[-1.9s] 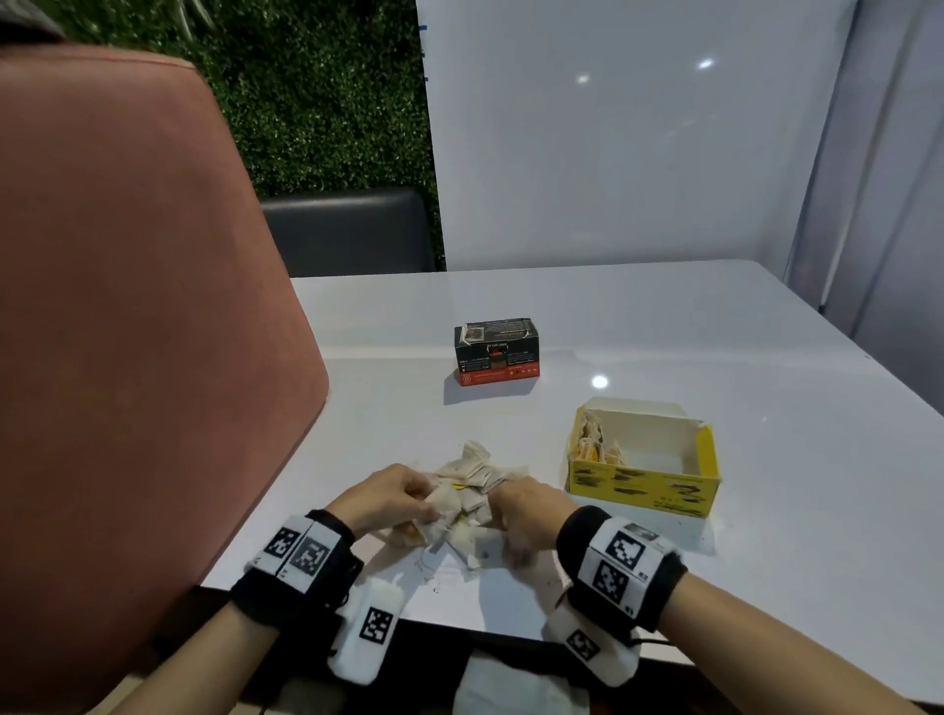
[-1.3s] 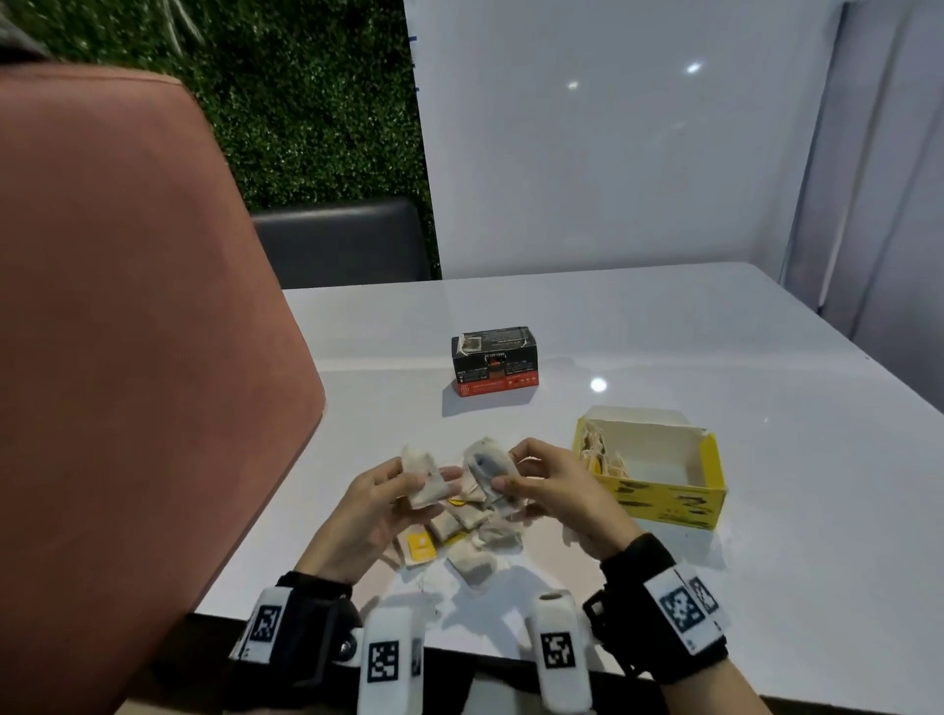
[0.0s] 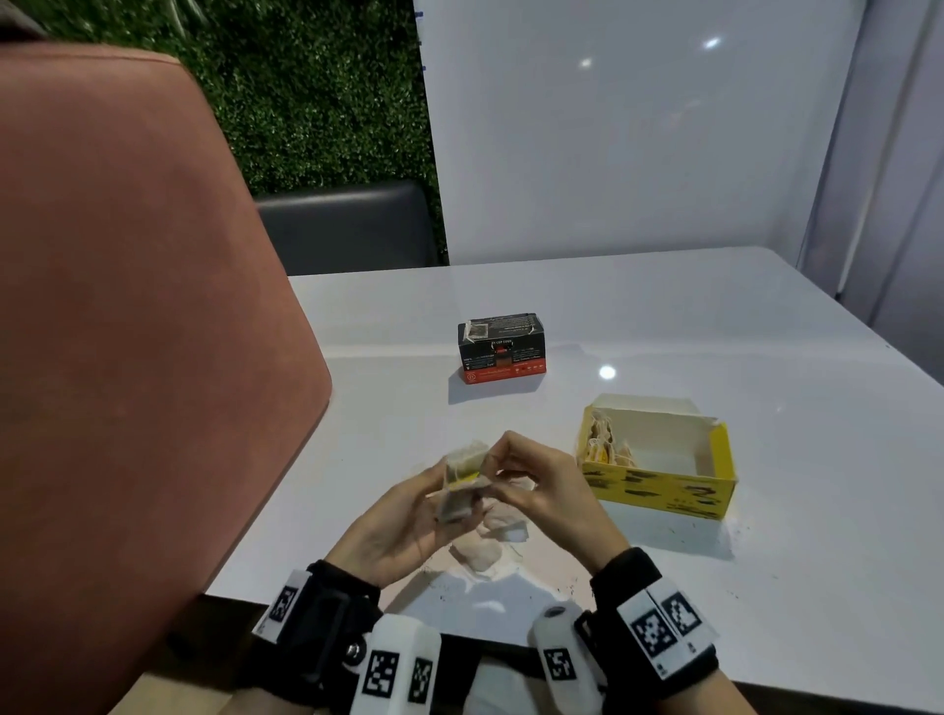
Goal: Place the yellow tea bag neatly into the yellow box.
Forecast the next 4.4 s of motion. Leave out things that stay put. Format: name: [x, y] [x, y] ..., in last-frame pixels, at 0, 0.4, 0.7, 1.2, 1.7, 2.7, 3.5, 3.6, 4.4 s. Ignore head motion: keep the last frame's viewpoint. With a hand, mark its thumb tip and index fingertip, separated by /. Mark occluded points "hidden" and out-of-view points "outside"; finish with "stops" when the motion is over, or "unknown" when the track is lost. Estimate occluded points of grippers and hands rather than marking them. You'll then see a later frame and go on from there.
stack of yellow-tagged tea bags: [462, 484] [440, 499] [438, 489] [439, 471] [449, 450] [461, 476] [394, 475] [393, 478] [465, 493]
left hand: [454, 461]/[486, 467] [452, 478]/[472, 467] [444, 470]/[451, 458] [447, 456]/[445, 453] [450, 433]/[454, 429] [453, 447]/[482, 455] [405, 471]/[420, 466] [402, 476]/[419, 473] [470, 504]/[483, 484]
right hand: [481, 487]/[492, 479] [477, 504]/[475, 498] [488, 501]/[482, 488] [464, 480]/[464, 470] [452, 478]/[472, 427] [463, 458]/[465, 425] [490, 477]/[494, 471] [480, 524]/[502, 494] [505, 486]/[512, 475]

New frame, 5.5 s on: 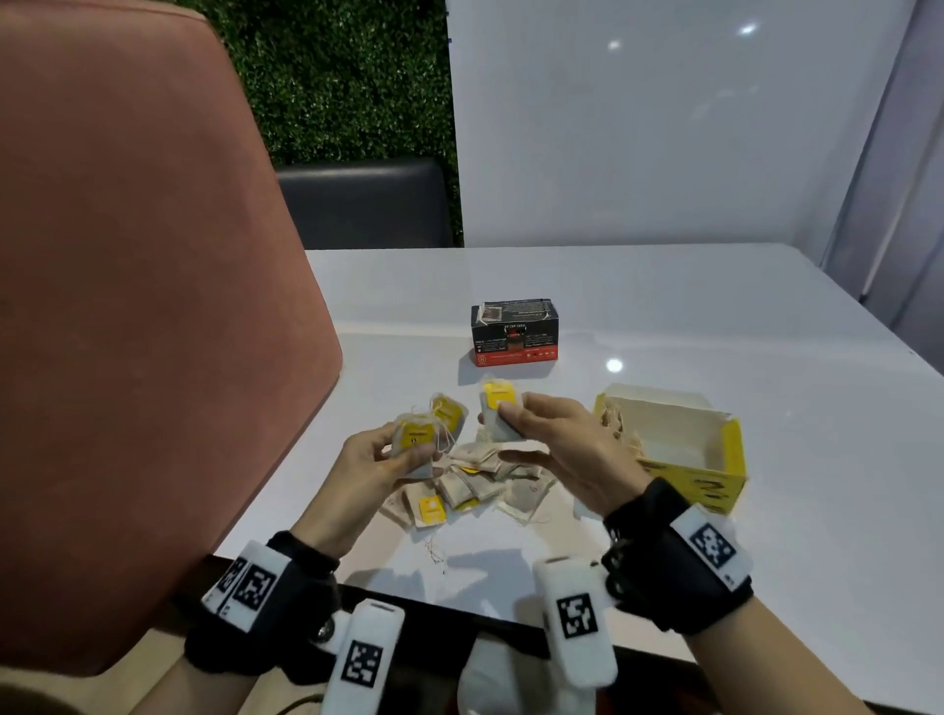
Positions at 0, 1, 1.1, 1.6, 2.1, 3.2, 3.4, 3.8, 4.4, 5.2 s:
stack of yellow-tagged tea bags: [423, 435] [443, 458] [444, 464] [443, 472] [451, 468] [654, 441] [657, 443] [649, 448] [649, 459] [649, 459]
left hand: [430, 444]/[443, 437] [413, 410]/[485, 429] [420, 411]/[479, 434] [436, 428]/[471, 440] [456, 444]/[482, 442] [604, 478]/[586, 360] [601, 481]/[580, 357] [608, 484]/[587, 357] [552, 442]/[537, 360] [445, 510]/[408, 473]
right hand: [501, 404]/[487, 416] [431, 433]/[454, 407] [430, 438]/[457, 408] [452, 435]/[442, 431] [464, 455]/[459, 450] [666, 453]/[636, 448] [685, 452]/[631, 425] [663, 453]/[649, 449] [676, 436]/[646, 424] [523, 498]/[521, 448]

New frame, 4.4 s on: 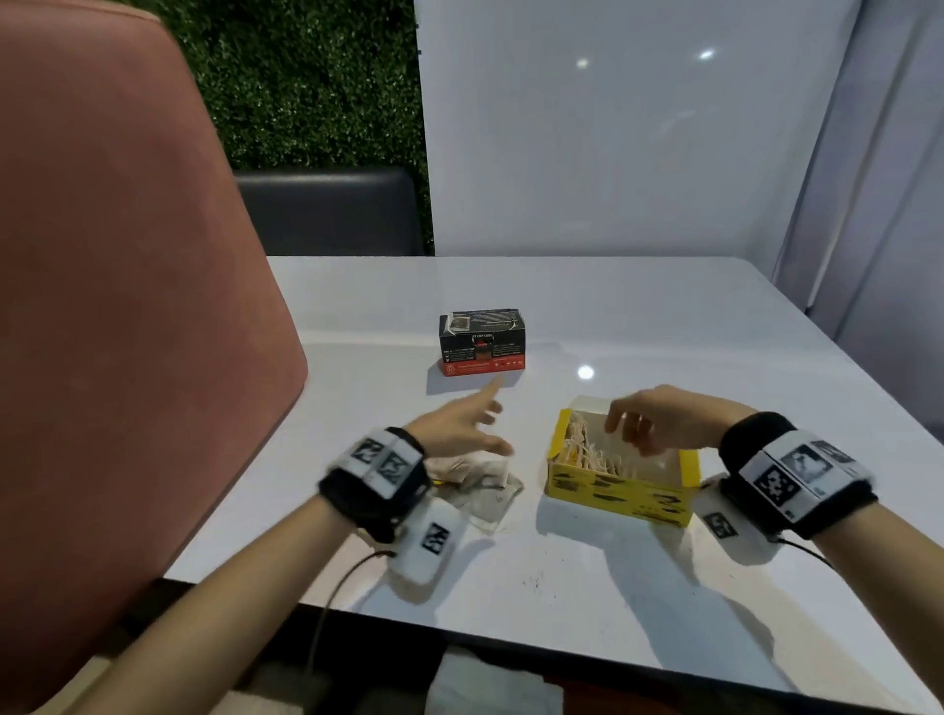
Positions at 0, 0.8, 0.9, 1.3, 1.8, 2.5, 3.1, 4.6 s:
stack of yellow-tagged tea bags: hidden [391, 516] [389, 514] [348, 472] [442, 440] [452, 428] [443, 450] [462, 439]
left hand: [516, 452]/[502, 370] [411, 522]/[373, 486] [404, 520]/[371, 485] [372, 485]/[351, 474] [433, 442]/[444, 443] [412, 421]/[444, 435] [415, 444]/[434, 446] [420, 450]/[428, 438]
right hand: [636, 444]/[608, 432] [489, 508]/[488, 457] [493, 492]/[491, 462] [497, 445]/[493, 442] [470, 436]/[465, 439] [470, 426]/[464, 425] [447, 457]/[464, 455] [475, 437]/[465, 426]

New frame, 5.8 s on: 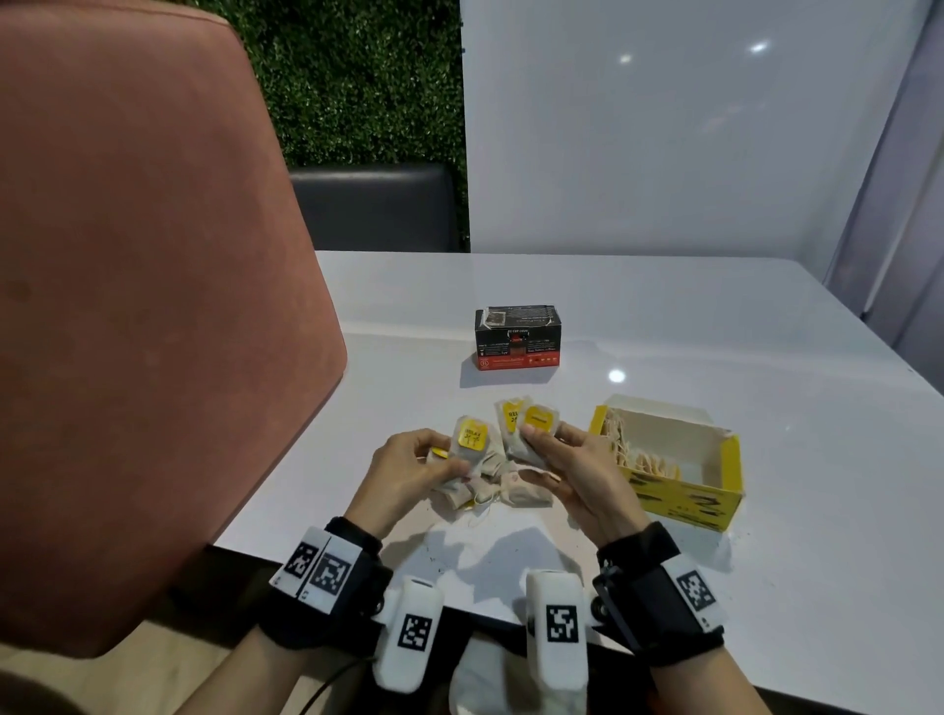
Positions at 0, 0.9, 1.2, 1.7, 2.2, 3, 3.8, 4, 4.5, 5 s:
stack of yellow-tagged tea bags: [504, 433] [479, 443] [478, 438] [473, 430] [476, 446] [469, 439] [462, 451] [465, 453] [472, 449] [469, 444]
left hand: [476, 464]/[466, 452] [469, 457]/[473, 453] [477, 438]/[481, 457] [465, 450]/[479, 454] [464, 464]/[478, 464] [461, 466]/[443, 433] [457, 447]/[481, 445] [453, 440]/[480, 442] [467, 456]/[491, 448] [465, 456]/[490, 444]
right hand: [523, 427]/[513, 429] [484, 442]/[484, 444] [477, 436]/[485, 442] [489, 431]/[507, 410] [477, 447]/[494, 439] [472, 436]/[485, 444] [463, 465]/[454, 427] [471, 454]/[464, 443] [470, 438]/[474, 433] [478, 430]/[475, 431]

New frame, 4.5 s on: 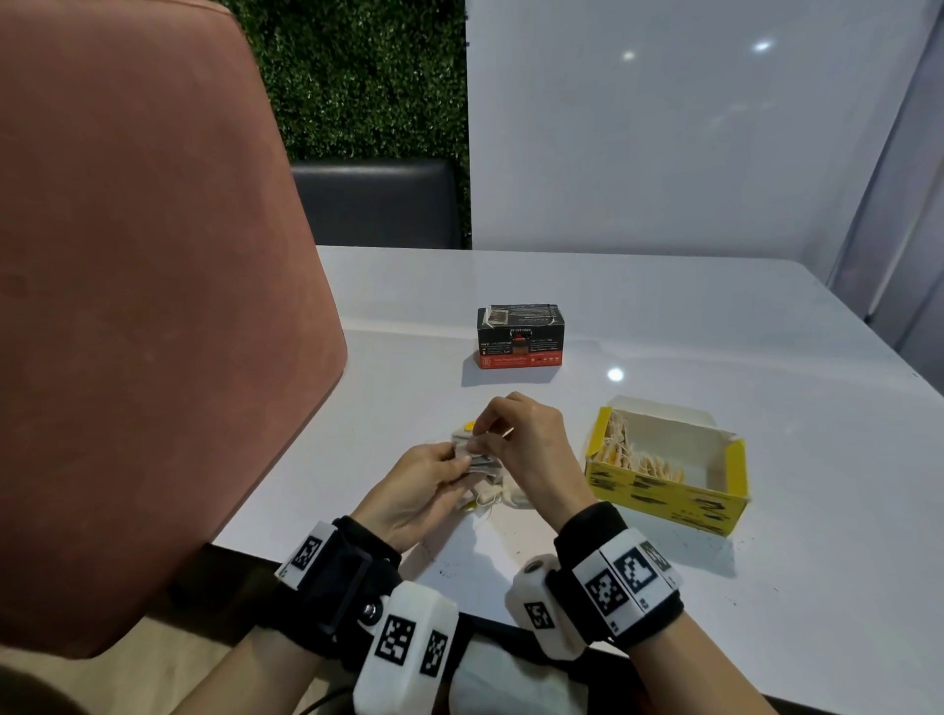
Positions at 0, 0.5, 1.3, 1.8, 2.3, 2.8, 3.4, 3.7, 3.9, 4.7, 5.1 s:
stack of yellow-tagged tea bags: [475, 450] [472, 445] [506, 422] [631, 385] [686, 452] [649, 456] [653, 460] [661, 456] [662, 457] [654, 450] [652, 455]
left hand: [470, 457]/[494, 449] [468, 457]/[494, 446] [502, 433]/[494, 394] [623, 401]/[589, 341] [616, 490]/[595, 373] [616, 486]/[591, 375] [621, 492]/[595, 377] [624, 493]/[596, 378] [627, 494]/[597, 378] [636, 495]/[600, 376] [469, 405]/[468, 384]
right hand: [473, 439]/[478, 433] [481, 431]/[479, 432] [495, 433]/[496, 384] [637, 381]/[622, 371] [680, 429]/[662, 427] [628, 447]/[607, 429] [643, 443]/[644, 444] [700, 440]/[692, 450] [700, 468]/[703, 475] [668, 461]/[675, 472] [618, 398]/[617, 407]

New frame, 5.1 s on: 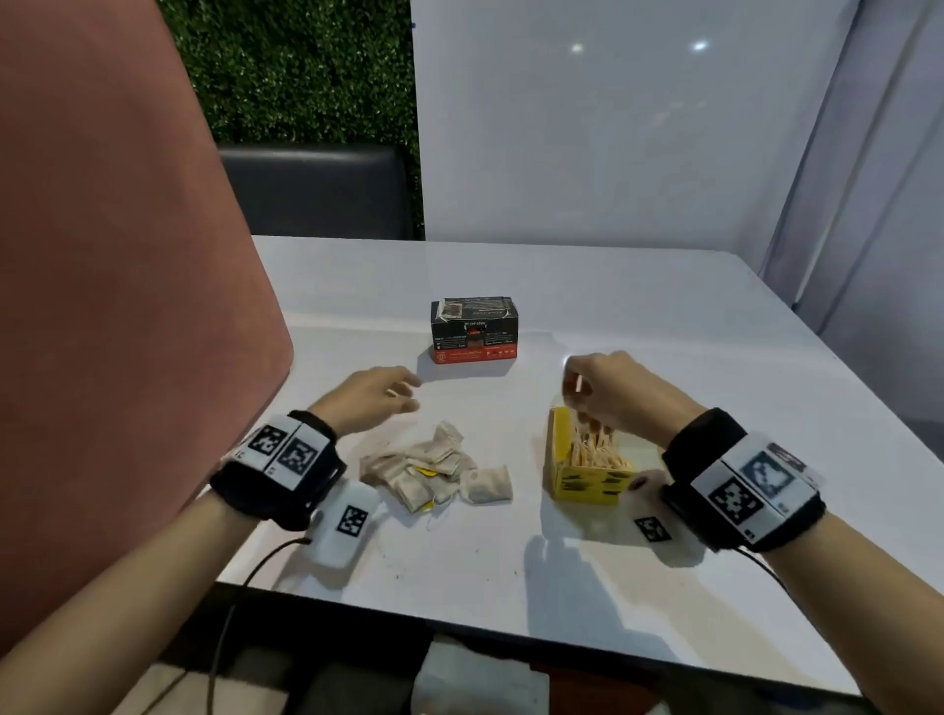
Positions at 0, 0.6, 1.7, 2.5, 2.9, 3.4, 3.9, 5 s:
bunch of yellow-tagged tea bags: [386, 467] [390, 463] [404, 402] [426, 436] [415, 438] [395, 429] [414, 426] [447, 429]
left hand: [423, 403]/[422, 382] [398, 473]/[379, 466] [393, 407]/[399, 404] [401, 445]/[419, 441] [400, 456]/[418, 447] [378, 456]/[397, 439] [399, 433]/[417, 436] [398, 428]/[424, 436]
right hand: [571, 391]/[570, 401] [483, 472]/[487, 463] [439, 399]/[451, 392] [461, 437]/[464, 419] [449, 421]/[439, 409] [446, 443]/[422, 438] [434, 452]/[427, 431] [468, 432]/[459, 422]

